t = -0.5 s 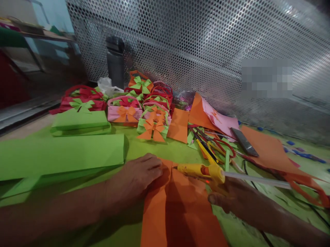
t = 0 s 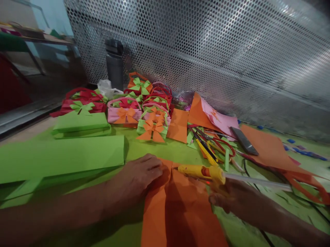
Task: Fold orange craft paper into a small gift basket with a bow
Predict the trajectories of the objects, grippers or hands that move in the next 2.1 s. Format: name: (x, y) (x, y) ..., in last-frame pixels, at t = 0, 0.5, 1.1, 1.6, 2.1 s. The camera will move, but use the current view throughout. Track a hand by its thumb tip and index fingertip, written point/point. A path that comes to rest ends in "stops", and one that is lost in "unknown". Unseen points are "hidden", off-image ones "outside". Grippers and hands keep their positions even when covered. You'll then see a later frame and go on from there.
yellow hot glue gun: (207, 172) (226, 164) stops
right hand: (207, 192)/(216, 203) (235, 175)/(231, 156) (241, 170)/(232, 159) (215, 216)/(204, 187) (216, 190)/(202, 182)

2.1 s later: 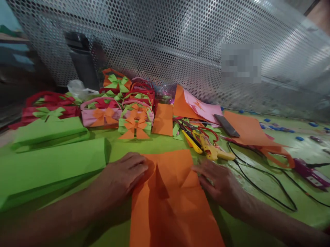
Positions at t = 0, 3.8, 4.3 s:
creased orange paper sheet: (171, 199) (155, 197) (160, 195)
right hand: (200, 175)/(188, 170) (176, 211)/(159, 184) (168, 188)/(163, 167)

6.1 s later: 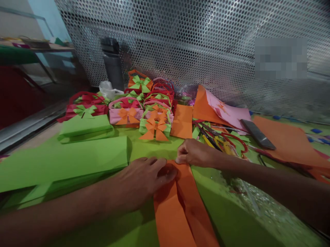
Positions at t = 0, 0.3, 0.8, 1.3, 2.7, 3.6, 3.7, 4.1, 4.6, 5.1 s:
right hand: (179, 161)/(187, 164) (179, 160)/(187, 164) (178, 161)/(187, 164) (175, 164)/(186, 161) (183, 172)/(181, 151) (184, 175)/(182, 146) (186, 182)/(182, 146) (181, 162)/(182, 154) (184, 175)/(175, 168) (182, 170)/(172, 161)

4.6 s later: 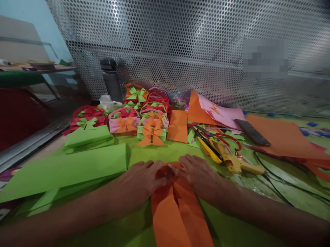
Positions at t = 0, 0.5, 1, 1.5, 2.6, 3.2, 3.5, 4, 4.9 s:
creased orange paper sheet: (178, 206) (179, 212) (178, 210) (178, 209) (178, 211) (176, 214) stops
left hand: (153, 185)/(170, 179) (155, 183)/(171, 178) (153, 181)/(166, 179) (154, 180)/(166, 178) (152, 181)/(163, 188) (158, 174)/(158, 166) (158, 172)/(161, 169) (163, 172)/(167, 170) (177, 159)/(167, 161)
right hand: (181, 176)/(172, 170) (179, 172)/(170, 164) (188, 189)/(175, 180) (185, 181)/(173, 172) (189, 187)/(176, 188) (178, 169)/(179, 164) (181, 170)/(178, 166) (185, 176)/(182, 176) (182, 163)/(181, 150)

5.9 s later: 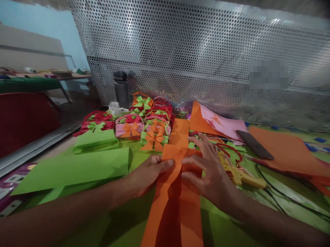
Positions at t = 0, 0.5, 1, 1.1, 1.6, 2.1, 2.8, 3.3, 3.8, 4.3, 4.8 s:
creased orange paper sheet: (175, 197) (179, 201) (179, 204) (180, 204) (185, 205) (186, 206) (186, 206) (182, 207) (190, 209) (196, 213) (194, 221)
left hand: (177, 162)/(180, 167) (181, 175)/(182, 179) (179, 176)/(167, 187) (178, 177)/(166, 188) (176, 185)/(163, 192) (166, 192)/(170, 200) (176, 186)/(168, 183) (180, 182)/(172, 187) (183, 188)/(180, 193) (185, 195)/(194, 198) (191, 184)/(183, 190)
right hand: (185, 168)/(183, 167) (184, 176)/(183, 176) (191, 166)/(194, 177) (191, 167)/(194, 178) (192, 166)/(197, 177) (191, 168)/(195, 176) (192, 168)/(196, 179) (192, 178)/(192, 178) (190, 178)/(197, 186) (191, 181)/(196, 189) (192, 184)/(188, 186)

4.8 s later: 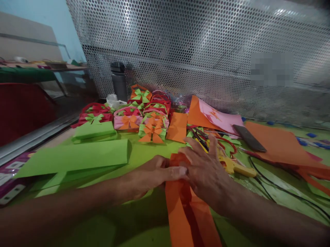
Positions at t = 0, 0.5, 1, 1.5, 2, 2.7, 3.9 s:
creased orange paper sheet: (188, 202) (175, 209) (182, 203) (184, 206) (186, 210) (156, 206) (145, 215)
left hand: (186, 169)/(178, 176) (177, 185)/(172, 184) (176, 177)/(174, 181) (179, 180)/(180, 178) unknown
right hand: (187, 171)/(184, 174) (181, 169)/(183, 174) (191, 163)/(180, 144) (190, 170)/(177, 147) (186, 175)/(175, 147) (182, 163)/(178, 146) (181, 182)/(173, 186)

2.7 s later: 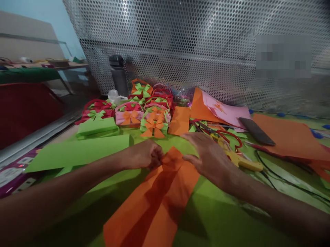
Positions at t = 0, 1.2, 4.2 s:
creased orange paper sheet: (157, 199) (147, 207) (160, 188)
right hand: (184, 158)/(179, 141) (183, 176)/(175, 180) (173, 169)/(174, 173)

